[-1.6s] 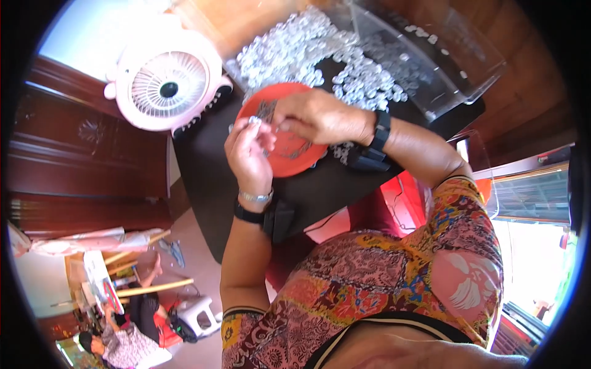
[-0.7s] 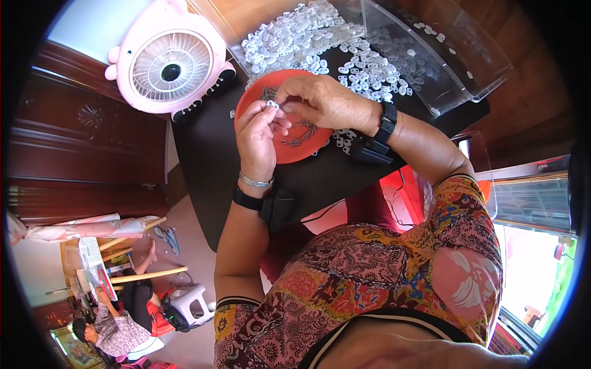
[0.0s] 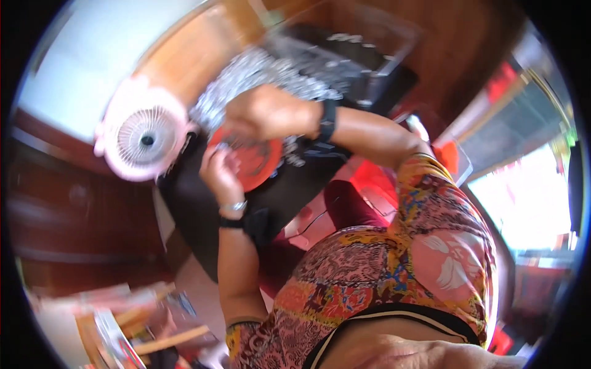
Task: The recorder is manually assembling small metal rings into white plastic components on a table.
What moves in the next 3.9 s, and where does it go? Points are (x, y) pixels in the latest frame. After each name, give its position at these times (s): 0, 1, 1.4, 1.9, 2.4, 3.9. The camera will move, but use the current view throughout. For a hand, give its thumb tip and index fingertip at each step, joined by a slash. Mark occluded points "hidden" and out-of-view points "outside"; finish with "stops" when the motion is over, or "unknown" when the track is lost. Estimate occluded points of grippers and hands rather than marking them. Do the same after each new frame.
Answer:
small white two-hole plastic piece: (222, 147) (219, 141) (213, 143) (208, 143) (203, 143) (234, 139)
left hand: (221, 151)/(224, 148) (223, 142)/(225, 140) (219, 143)/(222, 144) (213, 143)/(217, 145) (207, 143)/(210, 144) (236, 142)/(239, 142)
right hand: (235, 131)/(242, 122) (531, 149)/(533, 146) (389, 127)/(384, 117) (267, 141)/(262, 136) (256, 152)/(257, 146) (228, 137)/(236, 145)

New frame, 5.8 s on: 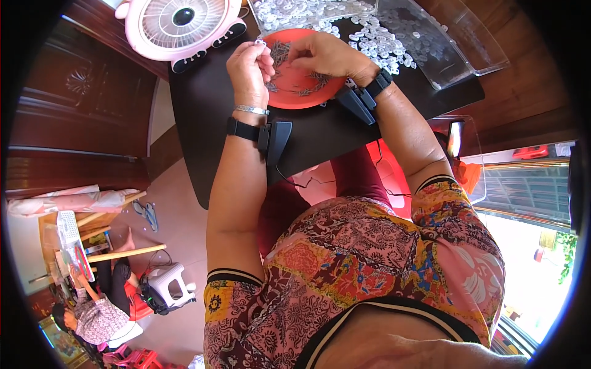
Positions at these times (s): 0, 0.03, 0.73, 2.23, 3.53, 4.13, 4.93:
small white two-hole plastic piece: (260, 42) (259, 43) (260, 42) (286, 47) stops
left hand: (264, 45)/(269, 50) (262, 45)/(267, 49) (261, 44)/(266, 47) (285, 48)/(294, 55) stops
right hand: (296, 62)/(294, 56) (295, 66)/(293, 61) (289, 78)/(289, 73) (288, 35)/(290, 45) (287, 40)/(290, 48) (284, 39)/(287, 50) (289, 43)/(288, 49)

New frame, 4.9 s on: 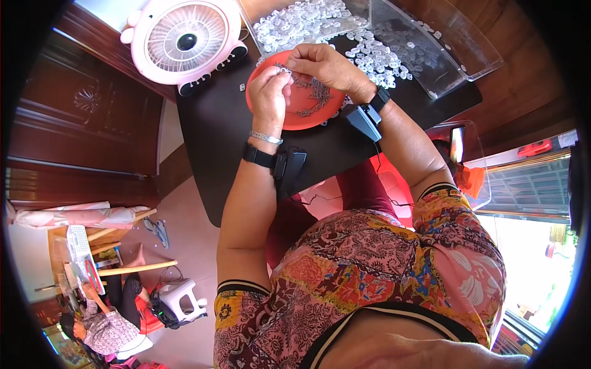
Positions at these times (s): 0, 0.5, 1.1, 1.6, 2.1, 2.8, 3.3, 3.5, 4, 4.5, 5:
small white two-hole plastic piece: (285, 71) (285, 69) (289, 66) (288, 99) (312, 167) (295, 179) (302, 181) (306, 183) (304, 181) (303, 183) (308, 184)
white oval plastic piece: hidden hidden (369, 114) hidden hidden (307, 179) (306, 179) (311, 172) (311, 183) (310, 187) (314, 180)
small metal pin: (284, 67) (288, 65) (293, 61) (305, 108) (317, 163) (297, 174) (305, 177) (306, 177) (307, 177) (304, 177) (310, 178)
left hand: (285, 74)/(290, 77) (287, 71)/(293, 75) (289, 68)/(294, 75) (285, 101)/(296, 113) (308, 169)/(318, 178) (289, 181)/(301, 188) (296, 184)/(304, 192) (298, 184)/(308, 191) (296, 182)/(307, 190) (297, 183)/(303, 194) (292, 184)/(303, 192)
right hand: (289, 65)/(288, 71) (287, 64)/(291, 69) (369, 100)/(367, 94) (364, 113)/(367, 105) (339, 147)/(330, 144) (316, 178)/(308, 175) (314, 181)/(310, 182) (317, 171)/(310, 174) (318, 176)/(312, 175) (321, 185)/(315, 182) (318, 187)/(310, 183)

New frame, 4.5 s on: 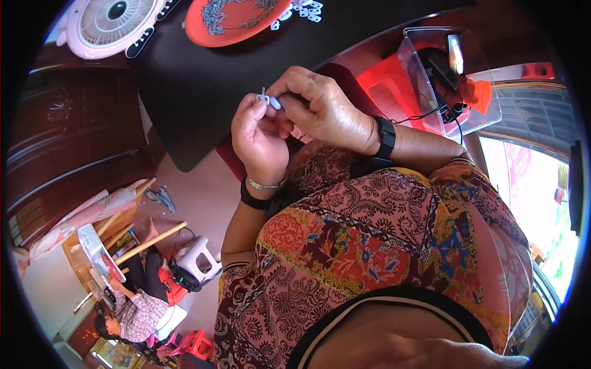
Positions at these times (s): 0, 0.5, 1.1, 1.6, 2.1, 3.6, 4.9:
small white two-hole plastic piece: (263, 99) (268, 98) (275, 96) (276, 98) (276, 100) hidden hidden
white oval plastic piece: (274, 102) (277, 93) (280, 82) (278, 85) (275, 93) hidden hidden
small metal pin: (263, 91) (269, 90) (277, 89) hidden hidden hidden hidden
left hand: (255, 100)/(266, 111) (249, 102)/(265, 109) (270, 100)/(279, 113) (272, 102)/(280, 116) (273, 101)/(284, 115) (264, 107)/(283, 116) (265, 111)/(287, 114)
right hand: (287, 96)/(276, 94) (282, 99)/(272, 96) (292, 78)/(282, 75) (291, 81)/(281, 78) (288, 91)/(279, 90) (286, 120)/(287, 111) outside

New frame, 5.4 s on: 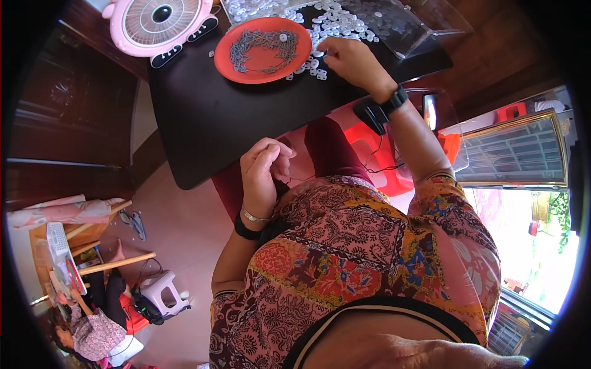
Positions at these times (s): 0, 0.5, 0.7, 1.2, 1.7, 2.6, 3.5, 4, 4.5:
small white two-hole plastic piece: (318, 53) (276, 132) (274, 134) (268, 143) (267, 147) (260, 145) (269, 145) (271, 147) (274, 149)
left hand: (273, 146)/(289, 153) (274, 135)/(289, 142) (273, 137)/(285, 146) (265, 144)/(273, 156) (267, 150)/(271, 159) (260, 146)/(266, 155) (267, 148)/(275, 158) (268, 150)/(274, 162) (273, 151)/(280, 161)
right hand: (327, 57)/(323, 53) (289, 132)/(286, 130) (286, 134)/(284, 130) (275, 88)/(273, 83) (278, 59)/(280, 57) (275, 116)/(269, 118) (273, 135)/(274, 139) (273, 137)/(275, 142) (274, 143)/(284, 143)

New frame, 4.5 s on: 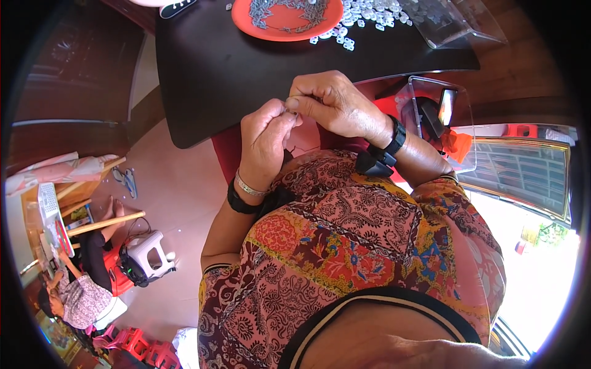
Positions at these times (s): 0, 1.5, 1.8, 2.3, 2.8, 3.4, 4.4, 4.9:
small white two-hole plastic piece: (289, 111) (271, 111) (269, 112) (289, 100) (289, 103) (284, 102) (276, 101) (246, 97)
white oval plastic piece: hidden (325, 36) (319, 33) (298, 91) (297, 89) (300, 85) (296, 86) (297, 80)
small metal pin: hidden (273, 104) (272, 105) (282, 101) (292, 97) (288, 96) hidden hidden
left hand: (288, 113)/(294, 125) (267, 111)/(274, 123) (265, 111)/(272, 125) (285, 102)/(291, 113) (286, 104)/(290, 118) (282, 105)/(286, 117) (276, 103)/(280, 116) (244, 100)/(254, 106)
right hand: (290, 104)/(301, 107) (336, 40)/(330, 33) (333, 33)/(331, 32) (308, 87)/(299, 83) (306, 83)/(300, 80) (305, 85)/(301, 81) (305, 86)/(300, 81) (304, 79)/(300, 76)

